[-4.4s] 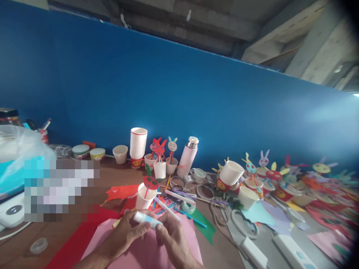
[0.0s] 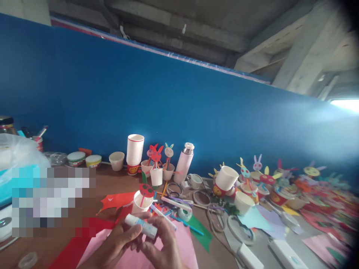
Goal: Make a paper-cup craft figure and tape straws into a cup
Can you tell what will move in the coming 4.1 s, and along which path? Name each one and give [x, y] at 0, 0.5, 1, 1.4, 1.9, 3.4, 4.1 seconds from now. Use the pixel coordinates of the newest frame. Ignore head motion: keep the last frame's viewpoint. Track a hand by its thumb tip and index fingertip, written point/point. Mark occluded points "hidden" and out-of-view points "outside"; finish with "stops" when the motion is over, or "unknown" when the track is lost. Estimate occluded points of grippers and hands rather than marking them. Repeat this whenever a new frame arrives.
clear glue tube with white end: [141, 226] [170, 214] [169, 210] [168, 213] [165, 217] [157, 235] [158, 235]
left hand: [140, 224]/[147, 217] [139, 228]/[146, 221] [124, 201]/[124, 209] [141, 239]/[140, 250] [133, 244]/[136, 251] [146, 222]/[150, 230] [146, 226]/[152, 226]
right hand: [142, 245]/[145, 227] [175, 210]/[170, 211] [177, 203]/[171, 208] [175, 205]/[169, 209] [172, 208]/[167, 217] [155, 240]/[154, 233] [153, 241]/[155, 234]

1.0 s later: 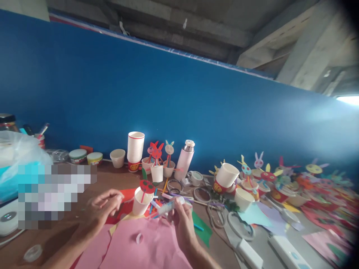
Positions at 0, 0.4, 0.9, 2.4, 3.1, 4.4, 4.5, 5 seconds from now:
clear glue tube with white end: [169, 206] [168, 209] [165, 213] [157, 230] stops
left hand: [124, 198]/[124, 204] [141, 234]/[141, 244] [134, 238]/[137, 245] [147, 217]/[150, 225] [146, 221]/[153, 221] [145, 220]/[152, 218] [146, 219]/[152, 218] [150, 224]/[155, 217]
right hand: [177, 199]/[171, 204] [175, 202]/[169, 205] [172, 204]/[167, 213] [155, 235]/[155, 228] [153, 236]/[155, 229] [153, 237]/[153, 227] [153, 237]/[153, 227] [155, 235]/[155, 225]

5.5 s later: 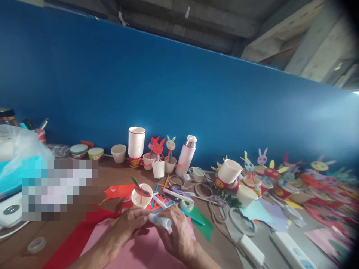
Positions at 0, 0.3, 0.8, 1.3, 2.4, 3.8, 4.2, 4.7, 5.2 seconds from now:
clear glue tube with white end: [160, 221] [160, 222] [158, 228] [156, 231] [156, 232] [163, 224] [162, 225] [163, 228] [159, 233]
left hand: [150, 215]/[154, 213] [150, 214]/[151, 216] [151, 214]/[147, 223] [152, 214]/[147, 224] [152, 217]/[146, 231] [152, 219]/[150, 228] stops
right hand: [159, 226]/[157, 219] [159, 229]/[157, 221] [155, 236]/[155, 226] [154, 237]/[154, 229] [155, 234]/[154, 229] [162, 227]/[162, 224] [162, 227]/[161, 224] [162, 234]/[160, 229] [160, 236]/[157, 232]

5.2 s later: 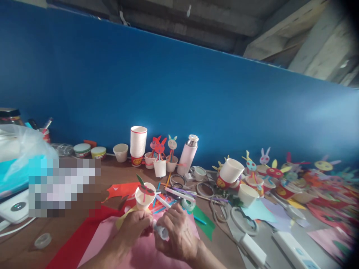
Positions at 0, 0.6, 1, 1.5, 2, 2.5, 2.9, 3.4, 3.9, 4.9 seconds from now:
clear glue tube with white end: [162, 231] [166, 217] [163, 216] [164, 213] [165, 213] [165, 212] [170, 206] [162, 225] [162, 226] [167, 221]
right hand: [162, 233]/[159, 229] [169, 215]/[167, 218] [166, 209]/[165, 216] [167, 206]/[166, 212] [166, 207]/[166, 211] [165, 206]/[166, 211] [171, 200]/[172, 206] [159, 228]/[161, 225] [162, 226]/[162, 227] [164, 221]/[165, 222]

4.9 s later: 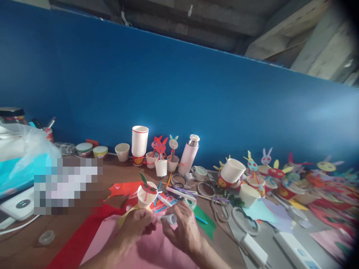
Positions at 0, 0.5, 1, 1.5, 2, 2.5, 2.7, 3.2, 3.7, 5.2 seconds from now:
clear glue tube with white end: [168, 220] [167, 220] [170, 217] [166, 219] [166, 224] [170, 208] [173, 213] hidden hidden [175, 222]
left hand: [156, 216]/[156, 225] [157, 216]/[155, 225] [156, 216]/[156, 224] [155, 217]/[156, 224] [155, 218]/[154, 226] [155, 217]/[154, 224] [155, 214]/[154, 224] [154, 214]/[153, 222] [156, 223]/[154, 230] [143, 195]/[145, 185]
right hand: [166, 220]/[167, 220] [166, 220]/[166, 220] [168, 217]/[168, 217] [168, 221]/[165, 218] [168, 226]/[166, 223] [174, 212]/[168, 206] [182, 216]/[176, 210] [168, 219]/[165, 221] [158, 231]/[155, 237] [167, 193]/[167, 194]

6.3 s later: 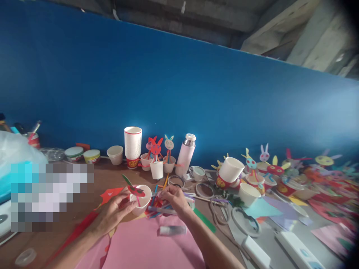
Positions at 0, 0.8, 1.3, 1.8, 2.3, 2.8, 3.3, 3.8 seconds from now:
left hand: [137, 201]/[141, 197] [143, 192]/[143, 197] stops

